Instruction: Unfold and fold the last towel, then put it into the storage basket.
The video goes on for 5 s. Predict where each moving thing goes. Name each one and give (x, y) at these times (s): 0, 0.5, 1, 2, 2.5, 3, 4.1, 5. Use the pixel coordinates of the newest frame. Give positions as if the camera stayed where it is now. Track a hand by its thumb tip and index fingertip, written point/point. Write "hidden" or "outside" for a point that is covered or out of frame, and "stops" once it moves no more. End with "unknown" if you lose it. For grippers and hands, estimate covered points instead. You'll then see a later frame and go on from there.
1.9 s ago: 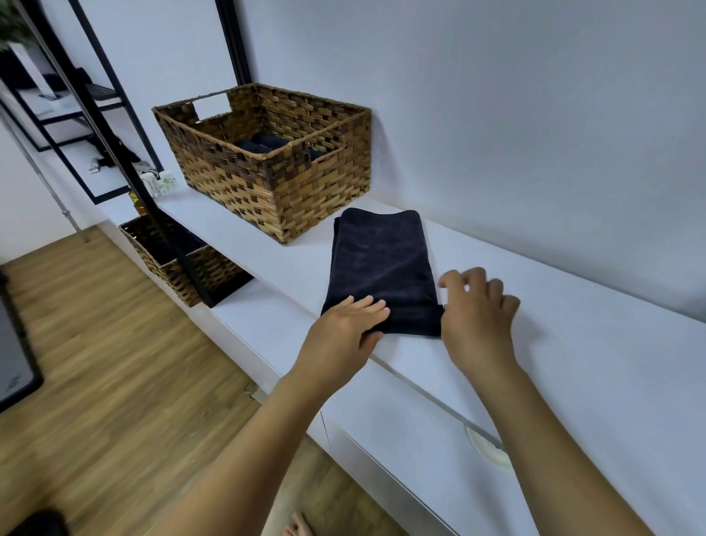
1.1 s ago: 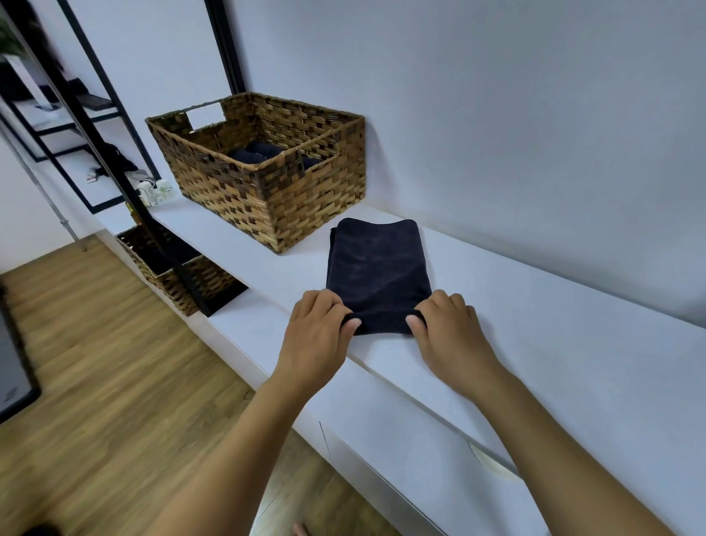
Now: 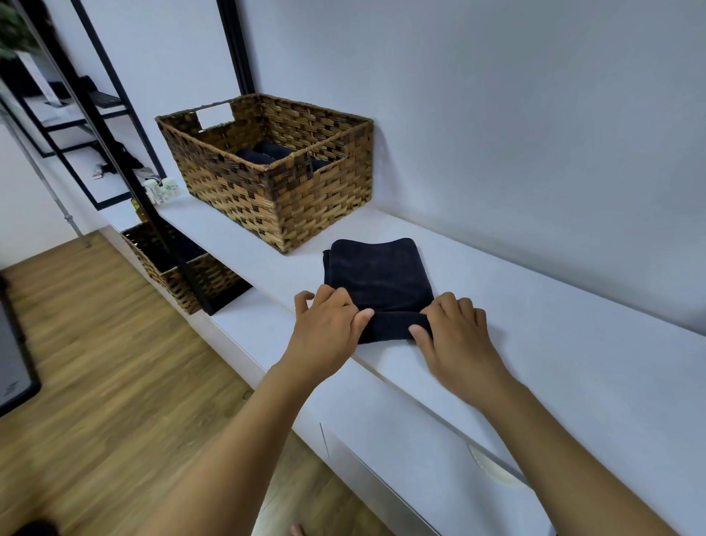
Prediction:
dark navy towel: (378, 290) (379, 290) (378, 288) (385, 286) (384, 296) (386, 290) (394, 296) (344, 237)
left hand: (366, 303)/(356, 324) (370, 330)/(368, 312) (374, 313)/(368, 306) (378, 278)/(371, 290) (399, 323)/(369, 313) (398, 291)/(370, 311) (395, 310)/(381, 290) (348, 242)/(342, 244)
right hand: (417, 324)/(429, 327) (410, 304)/(422, 311) (398, 336)/(403, 307) (399, 294)/(411, 313) (398, 283)/(410, 305) (412, 287)/(421, 306) (415, 265)/(429, 287) (358, 253)/(352, 246)

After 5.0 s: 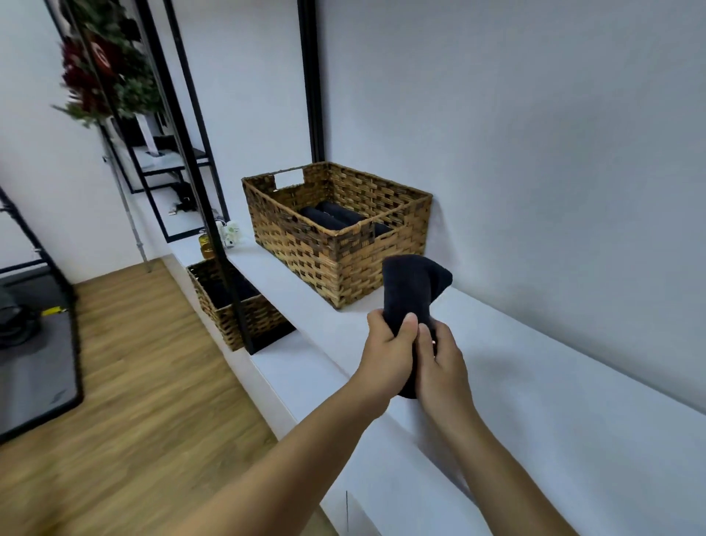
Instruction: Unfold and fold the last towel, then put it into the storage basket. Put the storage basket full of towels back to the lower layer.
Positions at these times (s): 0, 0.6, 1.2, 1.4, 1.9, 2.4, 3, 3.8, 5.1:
dark navy towel: (409, 309) (307, 200) (292, 176) (308, 162) (347, 194) (350, 213) (346, 208) (337, 202) (223, 241)
woven wicker basket: (336, 232) (336, 232) (336, 232) (336, 232) (336, 232) (336, 232) (336, 232) (336, 232) (242, 286)
left hand: (412, 314)/(404, 314) (287, 214)/(294, 169) (287, 189)/(298, 160) (301, 174)/(306, 154) (339, 194)/(347, 192) (336, 214)/(352, 208) (340, 211)/(355, 204) (321, 183)/(330, 168) (173, 225)/(201, 210)
right hand: (420, 327)/(414, 318) (303, 228)/(308, 206) (302, 195)/(307, 170) (323, 176)/(338, 164) (360, 202)/(369, 204) (351, 227)/(376, 219) (350, 222)/(363, 211) (341, 203)/(361, 188) (263, 276)/(277, 266)

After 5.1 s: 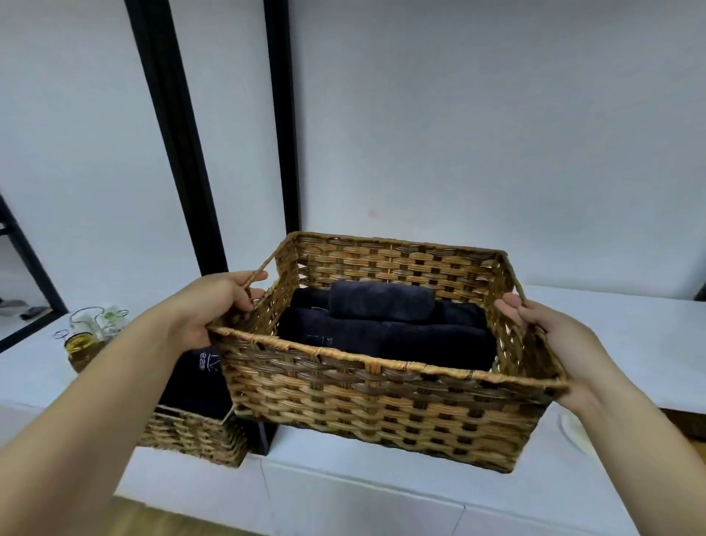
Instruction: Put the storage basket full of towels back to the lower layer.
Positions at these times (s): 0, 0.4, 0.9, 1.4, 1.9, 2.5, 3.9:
dark navy towel: (382, 301) (362, 361) (323, 464) (389, 478) (406, 415) (406, 394) hidden
woven wicker basket: (392, 348) (363, 415) (322, 522) (395, 530) (410, 456) (408, 440) (410, 423)
left hand: (239, 314)/(271, 280) (173, 400)/(219, 341) outside/(183, 464) outside/(289, 480) (326, 437)/(331, 414) (347, 429)/(339, 420) (346, 395)/(347, 401)
right hand: (515, 311)/(500, 297) (521, 407)/(502, 372) (473, 508)/(458, 465) (509, 501)/(493, 496) (504, 445)/(498, 435) (485, 460)/(502, 451) (486, 417)/(483, 427)

